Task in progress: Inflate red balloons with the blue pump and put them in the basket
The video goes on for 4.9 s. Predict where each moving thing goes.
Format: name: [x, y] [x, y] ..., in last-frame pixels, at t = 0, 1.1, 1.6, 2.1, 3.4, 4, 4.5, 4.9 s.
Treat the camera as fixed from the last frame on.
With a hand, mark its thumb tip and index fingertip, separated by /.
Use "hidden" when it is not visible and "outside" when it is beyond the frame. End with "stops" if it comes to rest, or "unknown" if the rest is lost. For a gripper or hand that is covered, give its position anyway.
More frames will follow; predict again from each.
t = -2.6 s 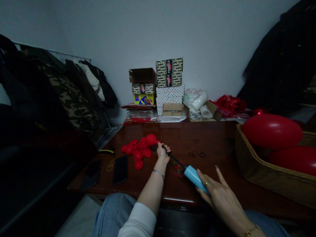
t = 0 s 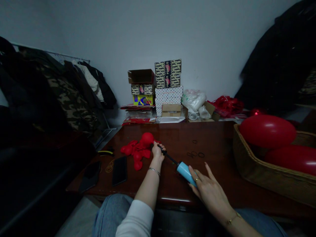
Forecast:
blue hand pump: [185, 171] [181, 168] [184, 171] [174, 162] [174, 164] [184, 171] [175, 162] [187, 175]
right hand: [191, 182]/[188, 167] [187, 179]/[184, 165] [191, 181]/[188, 167] [180, 171]/[178, 158] [180, 174]/[178, 160] [191, 180]/[187, 166] [181, 171]/[179, 159] [195, 187]/[191, 171]

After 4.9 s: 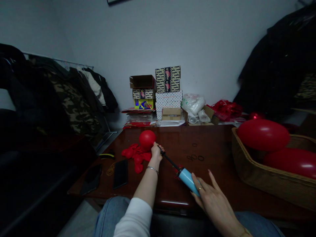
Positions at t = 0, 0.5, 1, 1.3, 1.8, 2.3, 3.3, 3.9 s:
blue hand pump: [187, 178] [173, 164] [182, 181] [186, 187] [171, 173] [189, 193] [184, 189] [175, 173]
left hand: [155, 142]/[158, 145] [160, 144]/[163, 148] [154, 143]/[157, 146] [158, 146]/[161, 149] [157, 146]/[160, 150] [154, 144]/[157, 149] [154, 145]/[160, 149] [162, 148]/[166, 150]
right hand: [194, 189]/[190, 173] [178, 174]/[178, 161] [191, 199]/[188, 180] [197, 206]/[193, 187] [178, 189]/[178, 173] [201, 217]/[196, 194] [195, 210]/[192, 190] [182, 189]/[182, 172]

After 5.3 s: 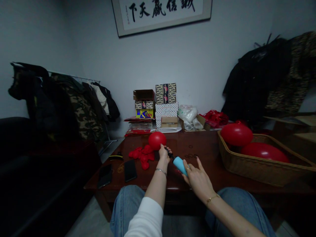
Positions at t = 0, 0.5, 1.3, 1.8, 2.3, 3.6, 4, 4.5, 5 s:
blue hand pump: [179, 164] [186, 171] [183, 171] [178, 165] [179, 167] [183, 174] [180, 169] [178, 170] [181, 170]
red balloon: [157, 141] [152, 142] [151, 142] [153, 142] [154, 142] [151, 142] [154, 142] [151, 144] [151, 145]
right hand: [185, 173]/[183, 161] [193, 180]/[190, 167] [189, 180]/[186, 167] [183, 173]/[182, 162] [185, 176]/[183, 164] [191, 184]/[188, 170] [186, 177]/[185, 165] [185, 179]/[183, 166] [188, 178]/[185, 166]

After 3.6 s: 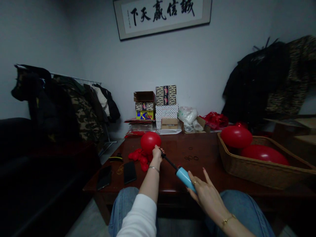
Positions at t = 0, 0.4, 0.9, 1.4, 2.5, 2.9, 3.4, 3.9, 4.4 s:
blue hand pump: [183, 176] [180, 170] [178, 171] [181, 172] [182, 175] [175, 167] [183, 176] [174, 165] [184, 177]
red balloon: [151, 143] [154, 143] [151, 145] [151, 146] [152, 147] [158, 144] [149, 144] [157, 144] [147, 146]
left hand: [157, 145]/[159, 147] [161, 147]/[164, 149] [158, 148]/[161, 150] [159, 147]/[162, 149] [160, 148]/[163, 150] [163, 149]/[166, 151] [155, 147]/[158, 149] [162, 148]/[166, 150] [156, 147]/[159, 148]
right hand: [191, 186]/[188, 172] [186, 179]/[184, 167] [184, 181]/[182, 168] [187, 180]/[185, 168] [189, 183]/[186, 171] [181, 175]/[180, 164] [190, 185]/[187, 172] [179, 172]/[179, 162] [191, 186]/[187, 172]

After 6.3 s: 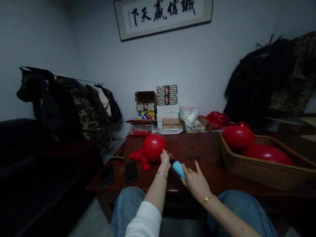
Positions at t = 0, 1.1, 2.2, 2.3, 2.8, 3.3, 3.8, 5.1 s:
blue hand pump: [178, 167] [187, 178] [179, 170] [179, 170] [184, 177] [197, 166] [205, 161] [208, 168]
red balloon: hidden [153, 148] [158, 149] [158, 149] [157, 152] [156, 151] [160, 151] [164, 150]
right hand: [184, 175]/[183, 165] [194, 187]/[191, 174] [185, 178]/[183, 167] [185, 178]/[183, 167] [190, 185]/[188, 173] [201, 174]/[203, 166] [206, 167]/[210, 161] [163, 164]/[166, 148]

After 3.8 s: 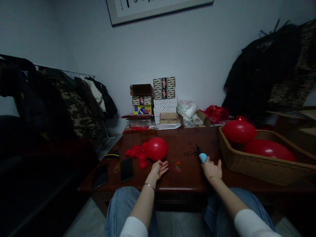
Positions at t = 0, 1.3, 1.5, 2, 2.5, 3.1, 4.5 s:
blue hand pump: [203, 158] [207, 166] stops
red balloon: [156, 149] [160, 148] [168, 157] [162, 171] [158, 167] [161, 168] [163, 172]
left hand: [163, 161]/[161, 164] [162, 161]/[159, 164] [160, 160]/[158, 162] [158, 165]/[163, 159] [153, 161]/[153, 156] [154, 165]/[156, 159] [158, 169]/[162, 163]
right hand: [204, 164]/[209, 158] [159, 162]/[163, 146] [162, 164]/[164, 149] [161, 176]/[165, 146] [165, 170]/[162, 158] [160, 174]/[161, 156] [162, 178]/[163, 154]

